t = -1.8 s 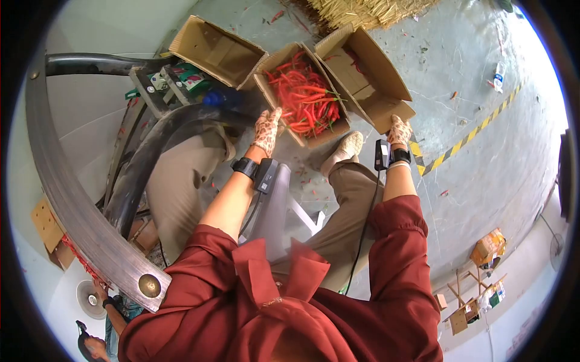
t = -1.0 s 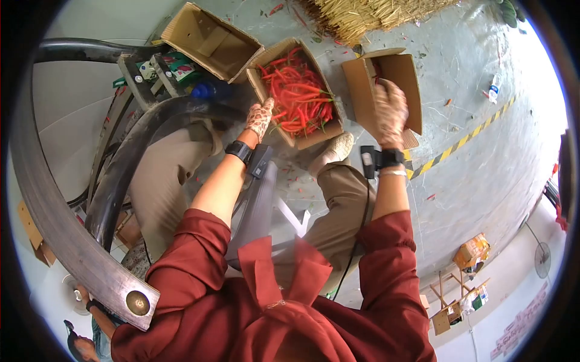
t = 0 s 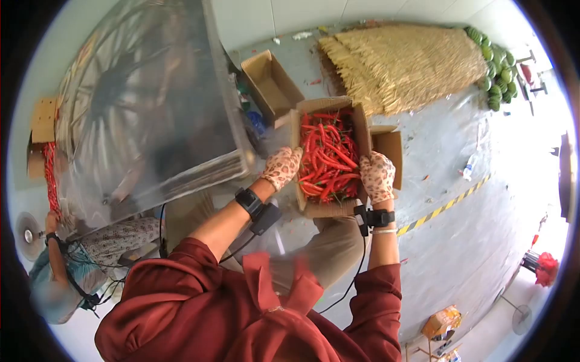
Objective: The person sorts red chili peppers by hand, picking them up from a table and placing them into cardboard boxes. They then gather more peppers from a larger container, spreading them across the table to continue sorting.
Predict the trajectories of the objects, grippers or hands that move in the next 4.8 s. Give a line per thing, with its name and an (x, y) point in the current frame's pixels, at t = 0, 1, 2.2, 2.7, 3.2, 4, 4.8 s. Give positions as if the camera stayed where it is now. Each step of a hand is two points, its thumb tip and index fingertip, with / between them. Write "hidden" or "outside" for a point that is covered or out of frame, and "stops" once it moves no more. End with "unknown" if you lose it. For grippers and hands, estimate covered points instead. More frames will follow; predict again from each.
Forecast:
cardboard box of red chilies: (330, 156) (144, 94) (117, 66) (126, 66) stops
narrow empty cardboard box: (271, 86) (271, 86) (271, 86) (271, 86) (271, 86) (258, 109) (282, 141)
left hand: (299, 152)/(293, 159) (117, 153)/(117, 145) (123, 99)/(128, 91) (132, 181)/(127, 176) (167, 196)/(156, 177) (166, 192)/(150, 174) (169, 192)/(155, 172)
right hand: (364, 156)/(367, 160) (95, 98)/(101, 90) (101, 73)/(99, 68) (124, 108)/(123, 94) (288, 161)/(289, 156) (268, 137)/(270, 132) (286, 171)/(287, 170)

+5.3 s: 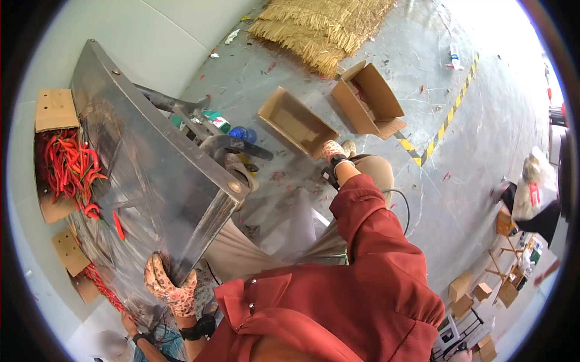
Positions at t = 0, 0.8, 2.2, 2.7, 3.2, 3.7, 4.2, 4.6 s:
open cardboard box with flaps: (368, 100) (366, 98) (302, 21) (372, 129) stops
left hand: (191, 269)/(155, 256) (194, 268)/(155, 256) (172, 183)/(148, 178) (142, 34)/(144, 14) (146, 64)/(146, 54) (116, 78)/(118, 68) (106, 87)/(108, 81) (100, 95)/(102, 95)
right hand: (318, 153)/(321, 152) (360, 113)/(366, 109) (285, 39)/(301, 36) outside (365, 50)/(364, 33) (323, 37)/(324, 20) (302, 33)/(308, 18) (295, 24)/(303, 13)

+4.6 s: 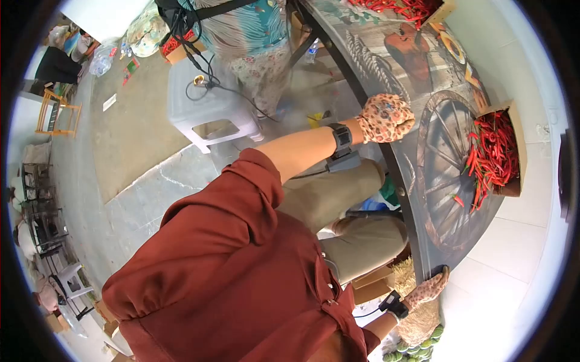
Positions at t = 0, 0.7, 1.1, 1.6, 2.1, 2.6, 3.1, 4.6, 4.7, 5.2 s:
handful of red chilies: hidden hidden hidden (483, 198) (481, 189) (477, 189) (471, 157) (472, 169) stops
left hand: (407, 126)/(403, 124) (393, 120)/(405, 116) (398, 121)/(404, 114) (395, 123)/(402, 114) (394, 123)/(403, 118) (400, 124)/(409, 120) (397, 126)/(405, 120) (394, 125)/(406, 118) (394, 125)/(406, 118) (398, 123)/(407, 120)
right hand: (442, 274)/(446, 268) (441, 277)/(447, 269) (455, 253)/(463, 245) (473, 204)/(478, 201) (475, 188)/(484, 191) (475, 185)/(482, 186) (464, 152)/(474, 147) (470, 160)/(476, 163) (469, 158)/(474, 164) (466, 171)/(479, 160)

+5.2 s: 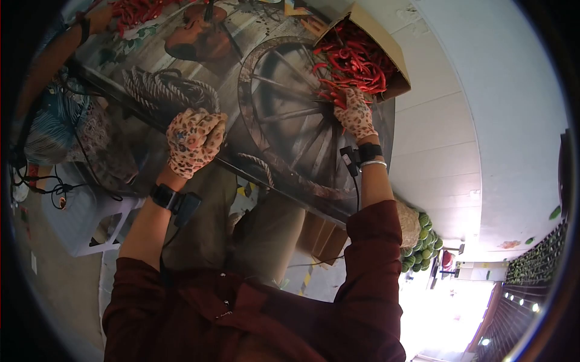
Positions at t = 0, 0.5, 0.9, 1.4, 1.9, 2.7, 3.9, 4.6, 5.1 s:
handful of red chilies: (343, 100) (345, 95) (337, 104) (341, 114) (367, 131) (379, 254) hidden hidden hidden
left hand: (217, 129)/(225, 118) (217, 128)/(224, 118) (218, 129)/(225, 118) (218, 129)/(224, 118) (216, 128)/(223, 116) (189, 120)/(198, 103) (202, 126)/(205, 116) (217, 126)/(221, 114) (311, 134)/(311, 112)
right hand: (334, 109)/(344, 88) (337, 99)/(344, 76) (333, 110)/(336, 89) (336, 120)/(342, 104) (370, 114)/(375, 108) (384, 252)/(384, 250) (316, 233)/(320, 228) (352, 231)/(350, 225) (402, 140)/(392, 137)

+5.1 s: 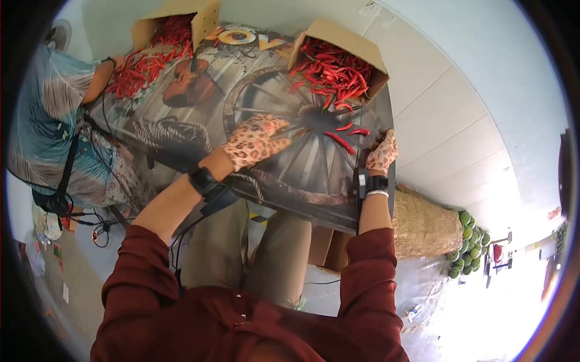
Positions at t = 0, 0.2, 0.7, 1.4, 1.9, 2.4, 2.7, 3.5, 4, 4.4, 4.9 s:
small bunch of red chilies: (345, 137) (345, 137) (348, 136) (357, 129) (334, 107) (331, 106) (322, 113) (301, 92) (301, 84) (304, 92) (306, 110)
curved red chili: (343, 106) (343, 106) (343, 106) (343, 106) (343, 106) (345, 116) (339, 128) stops
left hand: (284, 142)/(282, 123) (302, 138)/(301, 126) (338, 145)/(341, 137) (357, 138)/(356, 128) (332, 116)/(339, 97) (328, 114)/(327, 97) (319, 121)/(315, 108) (300, 102)/(302, 81) (297, 90)/(291, 71) (297, 96)/(295, 84) (299, 107)/(296, 96)
right hand: (392, 129)/(382, 130) (390, 129)/(380, 128) (391, 128)/(382, 126) (390, 128)/(382, 126) (386, 128)/(380, 126) (384, 127)/(379, 125) stops

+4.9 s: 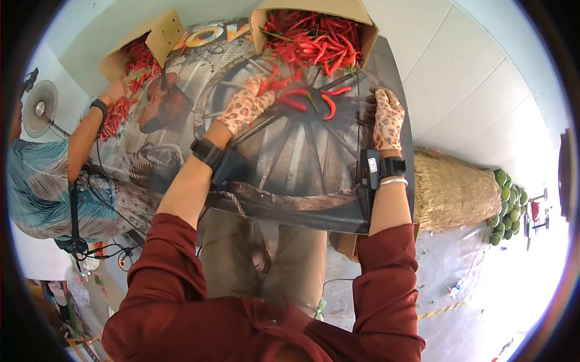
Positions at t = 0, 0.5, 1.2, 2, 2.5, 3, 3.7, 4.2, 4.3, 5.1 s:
small bunch of red chilies: (285, 94) (298, 102) (290, 101) (294, 103) (295, 100) (290, 100) (288, 105) (282, 110) (282, 110) (290, 113)
left hand: (271, 94)/(267, 82) (293, 111)/(305, 88) (294, 109)/(288, 89) (289, 109)/(288, 94) (288, 106)/(292, 89) (287, 110)/(286, 87) (285, 98)/(278, 79) (256, 77)/(261, 73) stops
right hand: (380, 91)/(373, 90) (378, 92)/(373, 90) (376, 91)/(370, 90) (374, 91)/(368, 89) (356, 93)/(359, 89) (320, 101)/(333, 90) (333, 100)/(339, 99) (310, 104)/(318, 97) (292, 101)/(297, 89) (288, 118)/(289, 93)

